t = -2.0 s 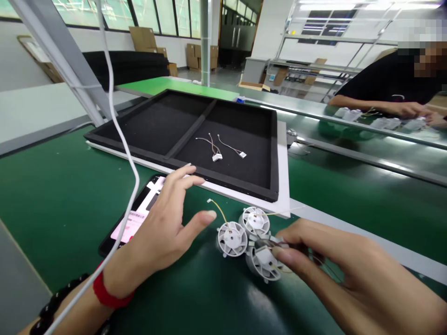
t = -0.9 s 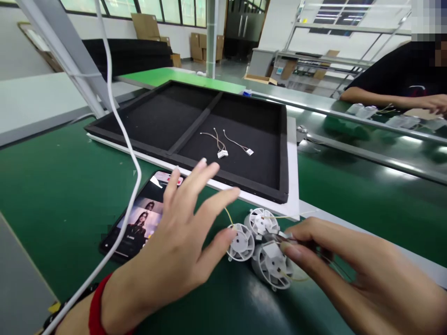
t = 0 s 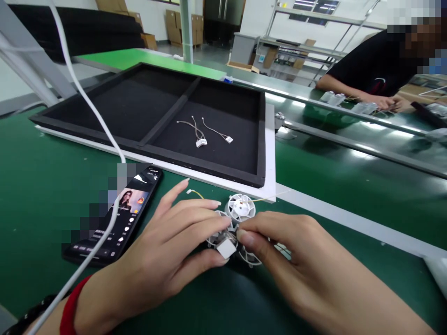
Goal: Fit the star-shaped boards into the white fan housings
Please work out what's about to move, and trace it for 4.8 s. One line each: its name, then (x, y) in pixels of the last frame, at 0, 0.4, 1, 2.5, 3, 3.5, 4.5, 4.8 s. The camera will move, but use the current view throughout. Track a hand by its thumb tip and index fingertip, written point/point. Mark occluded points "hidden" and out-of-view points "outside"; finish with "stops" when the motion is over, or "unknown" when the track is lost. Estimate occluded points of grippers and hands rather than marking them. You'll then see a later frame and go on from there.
star-shaped board with white square chip: (226, 242) (222, 232) (219, 231) (209, 228) (208, 233) (208, 239) (205, 260) (205, 266)
left hand: (215, 243)/(227, 226) (206, 233)/(222, 212) (201, 223)/(215, 220) (197, 225)/(195, 248) (197, 227)/(206, 198) (210, 283)/(224, 213) (208, 290)/(207, 247) (210, 291)/(212, 252)
right hand: (243, 230)/(255, 269) (251, 231)/(237, 262) (231, 240)/(219, 213) (240, 243)/(212, 212) (221, 238)/(212, 222) (237, 243)/(206, 218) (247, 246)/(223, 273) (245, 246)/(215, 268)

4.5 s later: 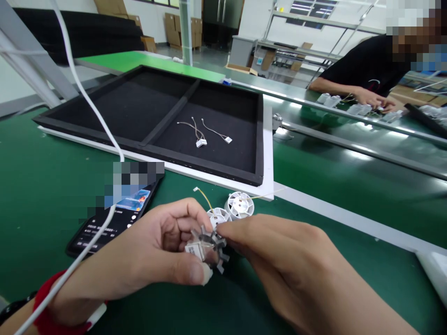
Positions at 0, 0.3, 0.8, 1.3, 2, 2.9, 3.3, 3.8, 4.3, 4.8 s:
star-shaped board with white square chip: (207, 250) (207, 256) (206, 248) (206, 258) (208, 255) (292, 272) (282, 284) (332, 280) (259, 263) (259, 262)
white fan housing with yellow wire: hidden hidden hidden hidden hidden (255, 239) (258, 251) (261, 261) stops
left hand: (211, 276)/(208, 239) (212, 276)/(213, 242) (202, 262)/(220, 231) (207, 259)/(214, 241) (210, 284)/(218, 245) (236, 256)/(255, 251) (232, 264)/(256, 270) (227, 268)/(262, 272) (234, 269)/(259, 252) (233, 267)/(258, 255)
right hand: (246, 238)/(224, 263) (244, 238)/(216, 259) (238, 237)/(233, 268) (225, 251)/(220, 282) (222, 265)/(231, 289) (303, 268)/(300, 292) (290, 274)/(299, 309) (328, 273)/(333, 302) (277, 267)/(280, 301) (275, 269)/(280, 303)

